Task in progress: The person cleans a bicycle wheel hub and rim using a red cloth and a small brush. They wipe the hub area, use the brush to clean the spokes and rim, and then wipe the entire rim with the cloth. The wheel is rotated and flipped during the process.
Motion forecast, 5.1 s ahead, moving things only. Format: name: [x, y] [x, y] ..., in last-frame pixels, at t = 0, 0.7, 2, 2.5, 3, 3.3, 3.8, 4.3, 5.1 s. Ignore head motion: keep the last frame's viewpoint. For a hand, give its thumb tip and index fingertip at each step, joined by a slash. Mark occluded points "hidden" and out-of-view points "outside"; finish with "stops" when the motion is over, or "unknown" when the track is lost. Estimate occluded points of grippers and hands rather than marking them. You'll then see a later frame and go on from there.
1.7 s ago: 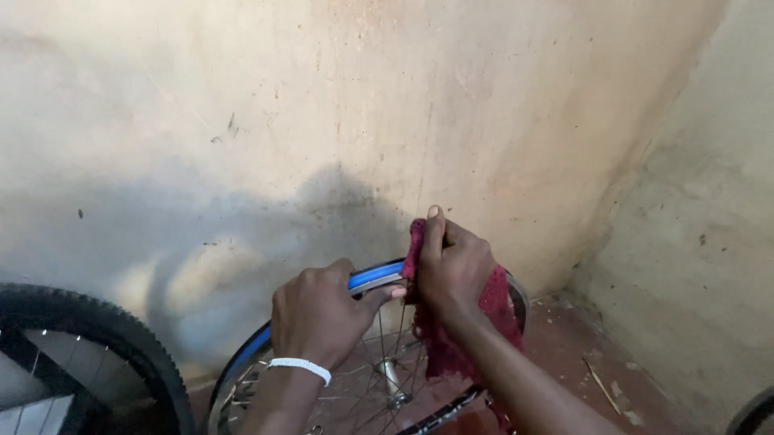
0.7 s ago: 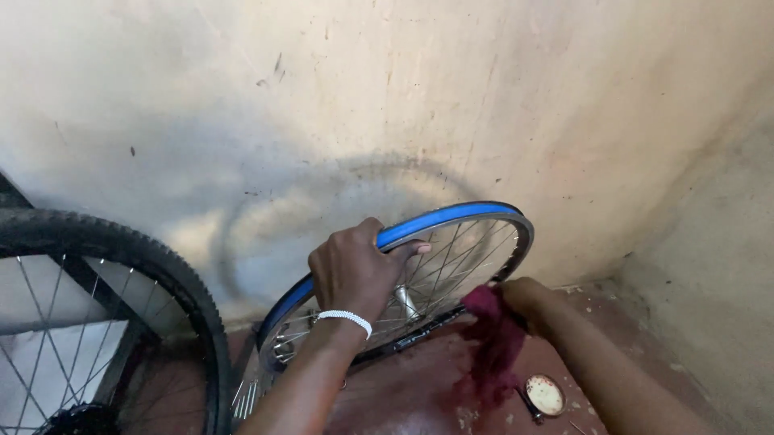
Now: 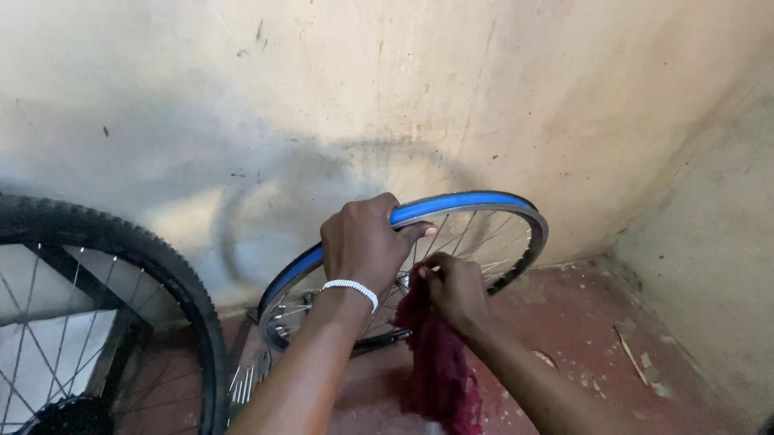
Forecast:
bicycle wheel with blue rim tape: [404, 275] [400, 277] [413, 288] [410, 287] [413, 293] [412, 284] [419, 279] [411, 279] [422, 263]
red cloth: [438, 360] [433, 366] [438, 376] [421, 370] [435, 383] [428, 371] [436, 331] [421, 354] [420, 353]
left hand: [424, 233]/[399, 226] [426, 239]/[407, 227] [446, 252]/[426, 242] [446, 253]/[428, 241] [445, 254]/[426, 242] [440, 244]/[423, 232] [458, 234]/[417, 238] [441, 228]/[400, 241] [374, 228]/[343, 246]
right hand: [427, 276]/[424, 267] [413, 312]/[408, 304] [410, 316]/[417, 305] [417, 317]/[419, 311] [402, 326]/[417, 313] [415, 311]/[418, 307] [455, 311]/[456, 298] [445, 343]/[431, 331] [454, 293]/[446, 306]

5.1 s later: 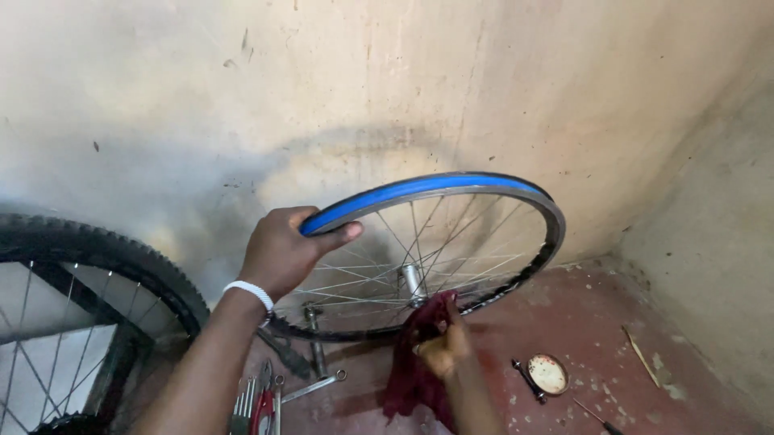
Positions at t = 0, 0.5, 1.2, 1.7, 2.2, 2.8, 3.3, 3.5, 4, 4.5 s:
bicycle wheel with blue rim tape: [411, 268] [415, 272] [386, 273] [389, 284] [388, 283] [392, 281] [394, 277] [395, 277] [392, 273] [397, 284]
red cloth: [420, 360] [451, 335] [410, 346] [435, 365] [426, 365] [430, 367] [433, 359] [429, 364] [428, 358] [424, 340]
left hand: [359, 234]/[329, 255] [381, 237]/[336, 186] [359, 220]/[347, 208] [372, 224]/[360, 211] [376, 223]/[367, 204] [380, 220]/[371, 202] [383, 218]/[372, 200] [378, 214]/[369, 197] [380, 213]/[370, 195] [381, 216]/[368, 202]
right hand: [451, 297]/[444, 311] [454, 286]/[455, 285] [410, 297]/[410, 274] [414, 314]/[421, 297] [408, 326]/[410, 296] [423, 314]/[424, 296] [425, 309]/[424, 294] [419, 317]/[417, 288] [410, 309]/[399, 283] [455, 333]/[462, 312]

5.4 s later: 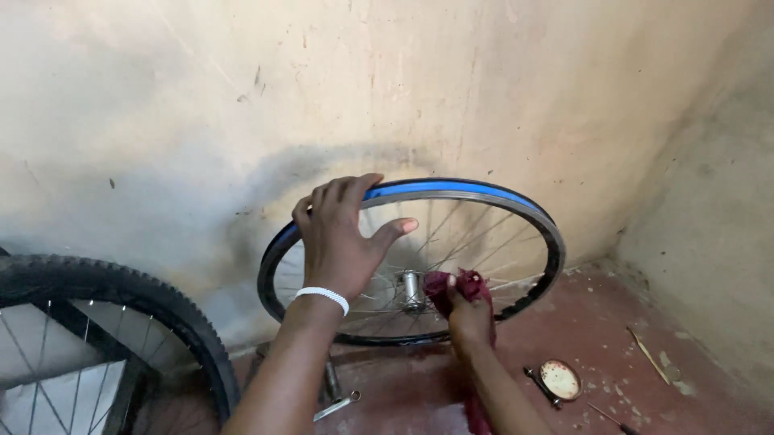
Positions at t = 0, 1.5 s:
red cloth: [460, 308] [462, 332]
left hand: [415, 223]/[382, 177] [401, 213]/[400, 205]
right hand: [440, 277]/[448, 282] [438, 308]/[424, 282]

